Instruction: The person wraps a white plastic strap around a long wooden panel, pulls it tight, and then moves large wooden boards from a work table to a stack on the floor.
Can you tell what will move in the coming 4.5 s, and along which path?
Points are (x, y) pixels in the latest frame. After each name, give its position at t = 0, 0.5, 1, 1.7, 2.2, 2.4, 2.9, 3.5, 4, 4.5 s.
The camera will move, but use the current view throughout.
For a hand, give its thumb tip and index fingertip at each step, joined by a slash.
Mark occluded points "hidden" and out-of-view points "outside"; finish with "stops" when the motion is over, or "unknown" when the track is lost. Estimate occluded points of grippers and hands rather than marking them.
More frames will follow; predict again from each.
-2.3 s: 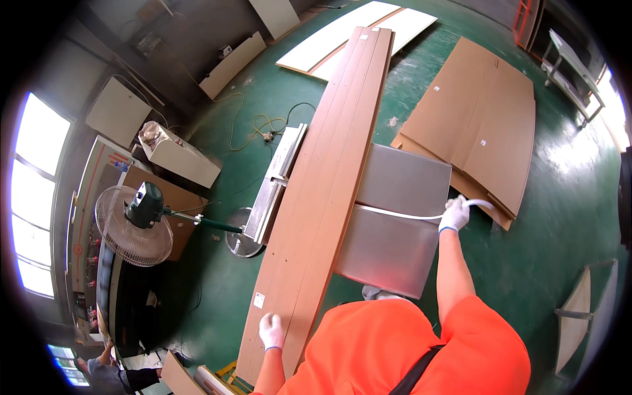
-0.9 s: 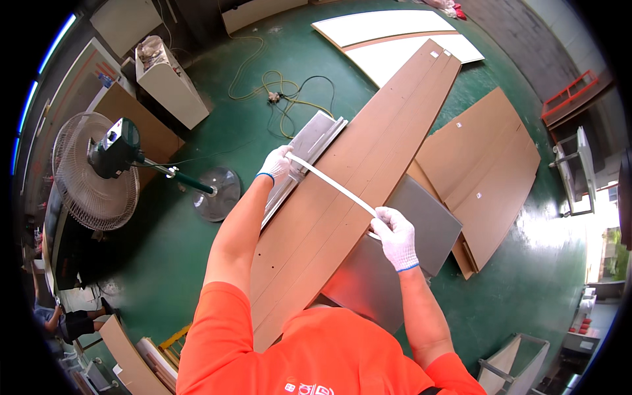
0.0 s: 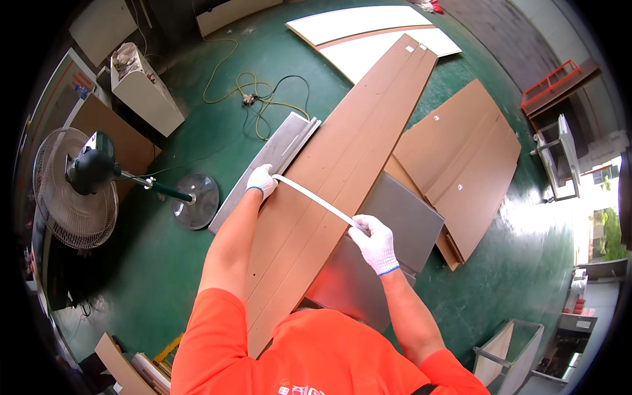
bundle of long wooden panels: (326, 193) (321, 205) (312, 219) (289, 254) (282, 264) (290, 265) (312, 225) (345, 184) (355, 173) (368, 151)
white plastic strap: (316, 198) (320, 215) stops
left hand: (274, 179)/(271, 166) (248, 307)/(230, 294) (247, 309)/(226, 297) (180, 348)/(190, 349) (174, 360)/(186, 357) (176, 367)/(187, 363) (222, 319)/(203, 321) (270, 292)/(246, 272) (267, 320)/(261, 282) (282, 308)/(297, 272)
right hand: (353, 230)/(355, 221) (348, 251)/(350, 242) (308, 279)/(324, 261) (288, 303)/(304, 293) (281, 310)/(293, 301) (293, 306)/(312, 293) (279, 293)/(308, 275) (303, 259)/(334, 243) (302, 256)/(346, 254) (326, 235)/(364, 232)

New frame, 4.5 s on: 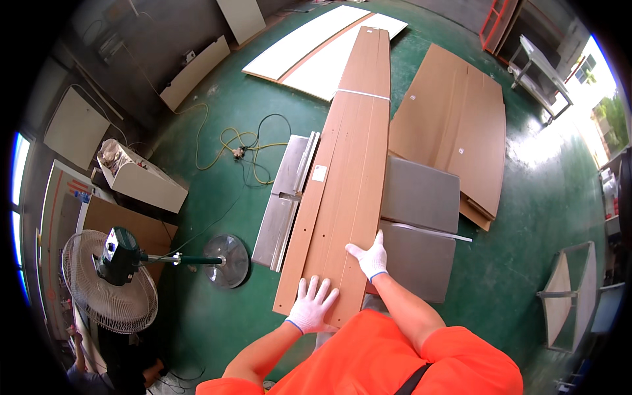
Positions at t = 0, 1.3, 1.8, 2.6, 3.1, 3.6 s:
white plastic strap: (433, 231) (433, 231) (430, 245) (359, 163) hidden hidden
left hand: (336, 328)/(336, 291) (325, 296)/(342, 270) (321, 298)/(337, 276) (325, 297)/(345, 273) (330, 295)/(349, 271) (334, 295)/(350, 270)
right hand: (349, 247)/(382, 231) (344, 253)/(349, 238) (455, 239)/(464, 259) (368, 174)/(370, 157) (287, 186)/(290, 187) (282, 201)/(285, 202)

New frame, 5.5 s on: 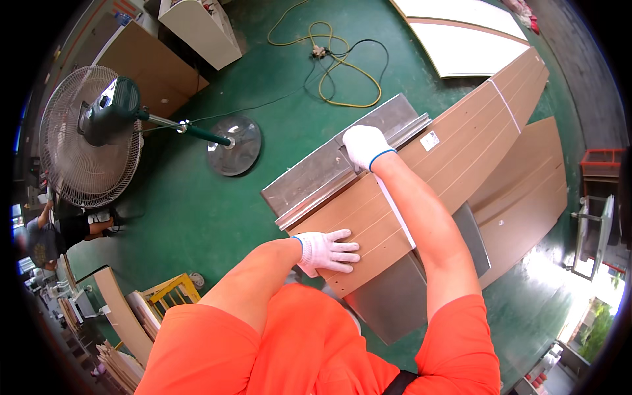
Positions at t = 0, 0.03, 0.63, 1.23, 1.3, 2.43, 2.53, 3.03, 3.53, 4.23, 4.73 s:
bundle of long wooden panels: (449, 158) (449, 158) (447, 159) (443, 169) (442, 168) (449, 167) (449, 167) (452, 167) (442, 190) (328, 280) (327, 276)
white plastic strap: (395, 209) (395, 209) (388, 221) (373, 201) stops
left hand: (318, 277)/(350, 269) (318, 277)/(350, 269) (316, 278)/(352, 270) (315, 275)/(349, 268) (315, 275)/(348, 268) (314, 272)/(346, 264) (313, 273)/(347, 264) (327, 291)/(362, 278) (324, 317)/(355, 306) (217, 316)/(207, 308) (237, 330)/(234, 332)
right hand: (351, 147)/(352, 149) (351, 146)/(353, 148) (346, 161)/(346, 163) (410, 206)/(416, 198) (396, 227)/(402, 218) (353, 256)/(378, 247) (361, 252)/(393, 249) (399, 237)/(394, 243) (394, 260)/(390, 266) (295, 324)/(306, 315) (377, 280)/(362, 276)

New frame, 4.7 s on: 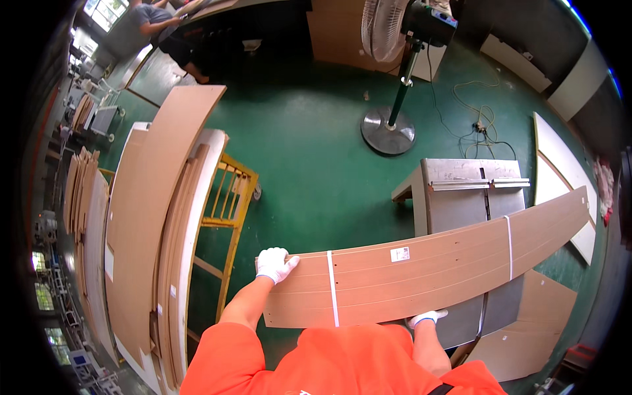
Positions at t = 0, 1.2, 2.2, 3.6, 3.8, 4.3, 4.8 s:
bundle of long wooden panels: (434, 269) (463, 259) (441, 268) (389, 265) (386, 253) (399, 265) (414, 278)
white plastic strap: (483, 314) (483, 314) (483, 314) (483, 314) (512, 252) (532, 237) (509, 187)
left hand: (298, 259)/(285, 260) (374, 294)/(351, 290) (338, 319)/(326, 327) (265, 369)/(264, 373) (259, 369)/(262, 370) (273, 374)/(271, 378) (285, 380)/(285, 388)
right hand: (447, 304)/(430, 296) (466, 298)/(449, 294) (428, 314)/(421, 313) (493, 314)/(496, 312) (533, 276)/(524, 286) (573, 245)/(571, 243) (519, 189)/(521, 185)

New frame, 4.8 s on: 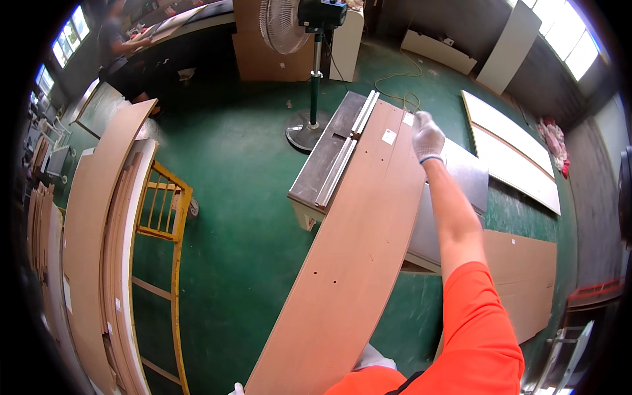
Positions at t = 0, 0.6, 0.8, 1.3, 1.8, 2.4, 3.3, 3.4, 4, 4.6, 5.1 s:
bundle of long wooden panels: (351, 252) (364, 256) (368, 257) (357, 250) (356, 250) (363, 247) (368, 243) (369, 245) (373, 252) (375, 256) (376, 263)
white plastic strap: (410, 123) (431, 159) (436, 169) (447, 192) (452, 198) (488, 209) (448, 197) (442, 193) (373, 121) (363, 125) (353, 136)
left hand: (238, 383)/(245, 394) (241, 386)/outside (242, 386)/outside (237, 381)/(245, 394) (231, 383)/outside (225, 384)/(235, 394) (240, 379)/(248, 392) (241, 380)/(249, 393) (243, 385)/outside (246, 386)/outside (248, 388)/outside
right hand: (416, 117)/(418, 114) (364, 129)/(365, 130) (375, 121)/(375, 121) (466, 188)/(474, 194) (480, 215)/(482, 217) (536, 240)/(537, 244) (405, 108)/(399, 104) (392, 104)/(385, 98) (389, 123)/(384, 116) (367, 112)/(363, 115) (353, 128)/(347, 132)

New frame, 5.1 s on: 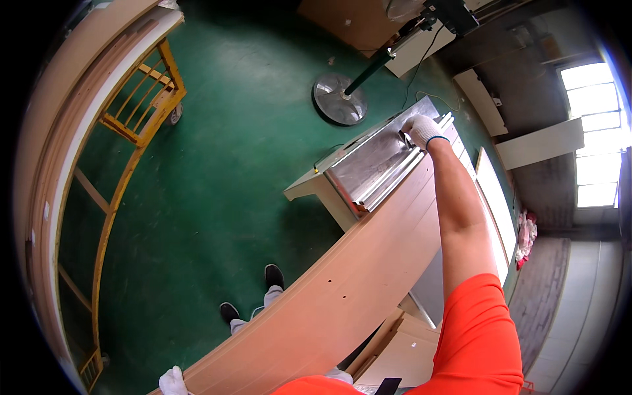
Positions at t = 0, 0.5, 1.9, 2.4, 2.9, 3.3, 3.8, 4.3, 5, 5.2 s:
bundle of long wooden panels: (355, 275) (353, 282) (338, 273) (314, 267) (314, 266) (312, 273) (359, 311) (388, 351) (420, 322) (431, 316)
white plastic strap: (407, 140) hidden (438, 188) stops
left hand: (176, 367)/(179, 379) (177, 367)/(180, 379) (174, 350)/(177, 363) (163, 338)/(160, 344) (160, 329)/(159, 332) (153, 331)/(152, 334) (195, 348)/(186, 348) (328, 372)/(295, 372) (417, 311)/(395, 310) (442, 301)/(428, 294)
right hand: (415, 134)/(405, 133) (412, 142)/(413, 136) (356, 308)/(345, 305) (333, 302)/(324, 301) (335, 298)/(323, 296) (330, 305)/(320, 302) (366, 345)/(353, 336) (403, 356)/(385, 351) (409, 334)/(397, 329) (414, 330)/(403, 326)

